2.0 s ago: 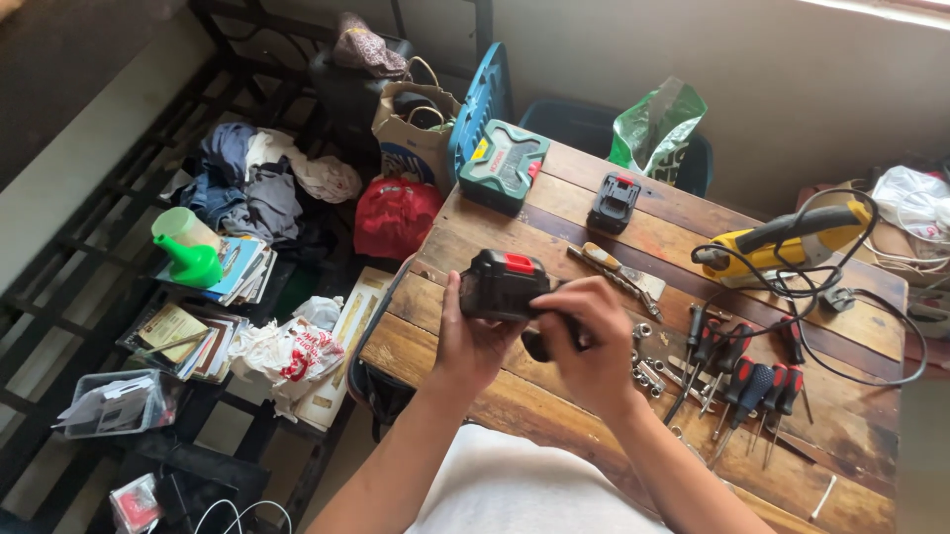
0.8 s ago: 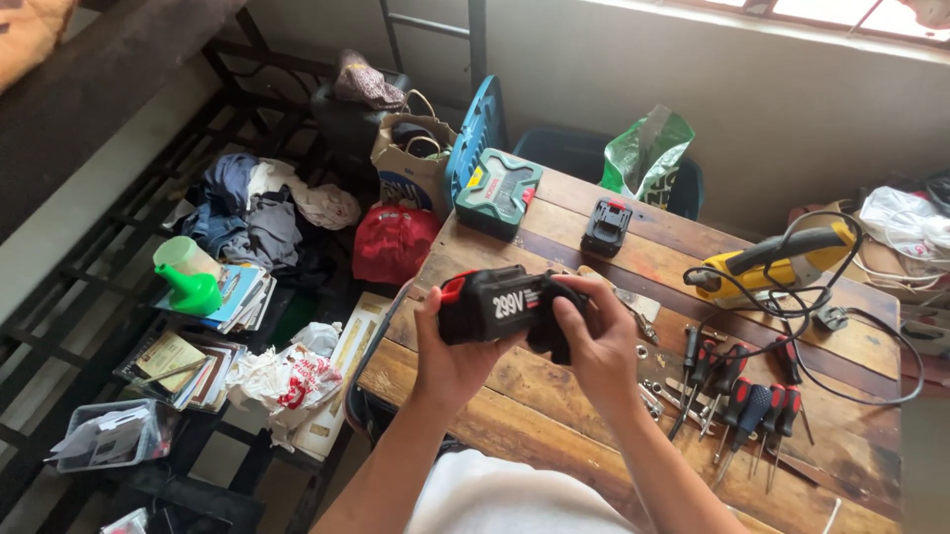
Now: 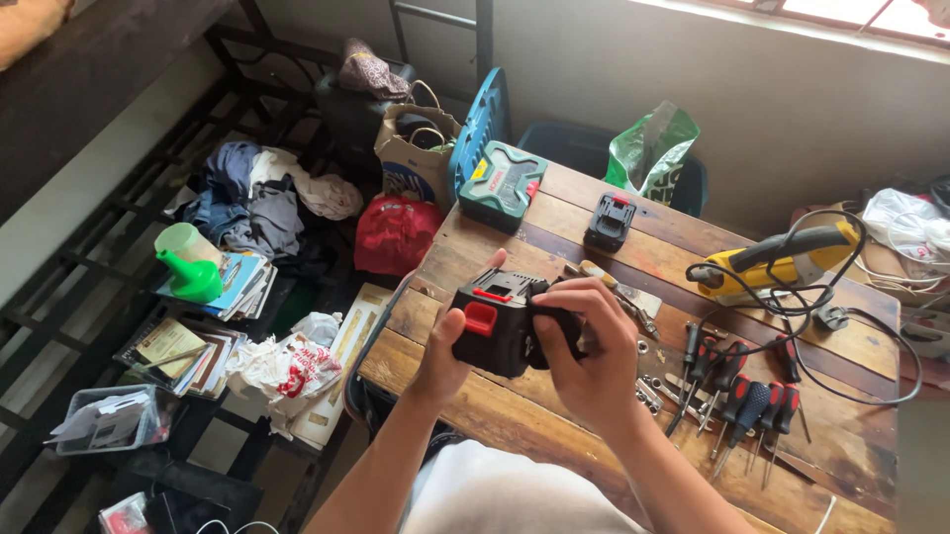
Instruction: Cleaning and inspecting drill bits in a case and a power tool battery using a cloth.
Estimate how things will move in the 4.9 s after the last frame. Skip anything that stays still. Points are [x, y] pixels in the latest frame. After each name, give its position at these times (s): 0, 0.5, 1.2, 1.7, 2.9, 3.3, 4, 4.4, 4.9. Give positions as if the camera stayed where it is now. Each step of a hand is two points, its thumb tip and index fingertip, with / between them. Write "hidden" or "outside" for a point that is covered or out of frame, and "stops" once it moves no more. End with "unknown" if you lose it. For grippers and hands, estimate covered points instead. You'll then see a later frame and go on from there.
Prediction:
large black and red 299V battery: [497, 322] [501, 319] [502, 291] [530, 295] [491, 291] [510, 277] [519, 292] [521, 297] [526, 300]
black cloth: [555, 329] [565, 319] [567, 325] [592, 310] [569, 311] [575, 304] [567, 276] [574, 281] [585, 272]
left hand: [453, 309]/[498, 257] [468, 330]/[488, 244] [418, 273]/[504, 249] [469, 279]/[484, 256] [440, 281]/[495, 271] [464, 281]/[497, 272] [487, 292]/[531, 300] [487, 294]/[530, 306] [488, 294]/[537, 308]
right hand: [538, 313]/[541, 296] [553, 302]/[550, 291] [582, 296]/[574, 267] [587, 288]/[593, 272] [552, 318]/[554, 278] [597, 296]/[589, 258] [552, 277]/[552, 243] [556, 278]/[558, 252] [580, 259]/[581, 244]

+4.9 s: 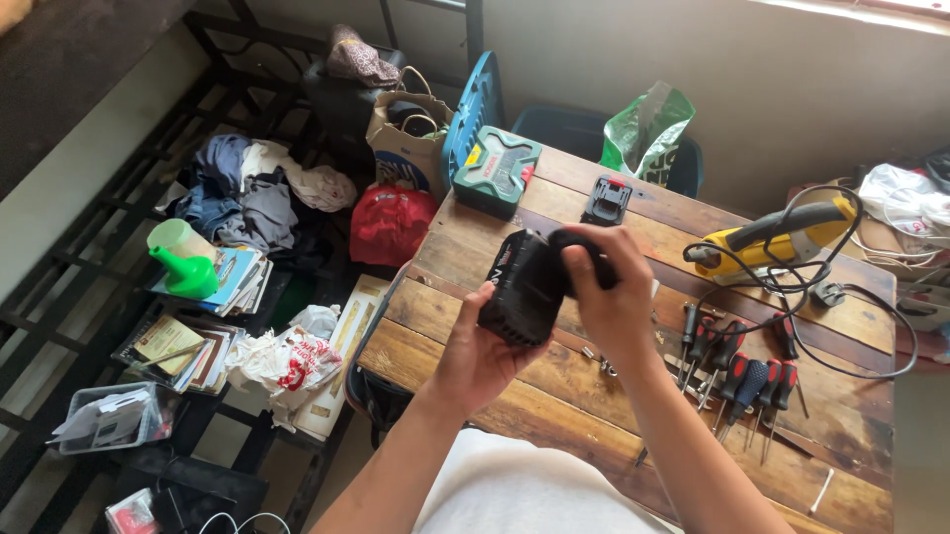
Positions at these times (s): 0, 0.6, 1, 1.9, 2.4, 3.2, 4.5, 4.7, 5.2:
black cloth: [582, 258] [534, 283] [559, 259] [539, 325] [546, 336] [551, 298] [547, 304] [575, 261] [570, 257]
left hand: [485, 283]/[534, 295] [479, 289]/[519, 297] [480, 283]/[524, 299] [484, 285]/[522, 290] [474, 282]/[519, 291] [491, 283]/[530, 289] [468, 288]/[515, 291] [490, 291]/[536, 305] [512, 298]/[546, 306]
right hand: [576, 245]/[578, 230] [524, 273]/[522, 245] [539, 252]/[537, 227] [521, 323]/[516, 295] [521, 335]/[520, 313] [537, 292]/[540, 270] [534, 294]/[536, 273] [547, 265]/[548, 250] [546, 250]/[547, 232]

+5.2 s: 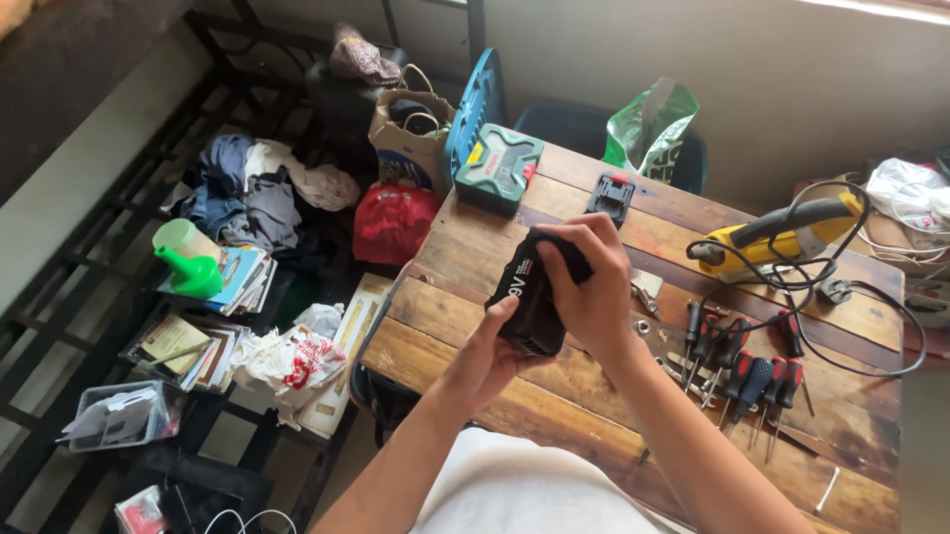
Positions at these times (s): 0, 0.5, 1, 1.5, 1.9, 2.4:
large black and red 299V battery: [530, 294] [520, 267] [518, 287] [518, 292] [505, 281] [518, 292]
black cloth: [566, 257] [525, 351] [566, 317] [582, 289] [603, 295] [574, 294]
left hand: [508, 298]/[543, 305] [477, 272]/[526, 285] [481, 297]/[524, 297] [524, 342]/[491, 279] [513, 325]/[477, 256] [520, 328]/[497, 260]
right hand: [542, 249]/[542, 231] [516, 364]/[513, 348] [547, 309]/[545, 289] [586, 272]/[572, 259] [606, 280]/[601, 259] [572, 268]/[559, 247]

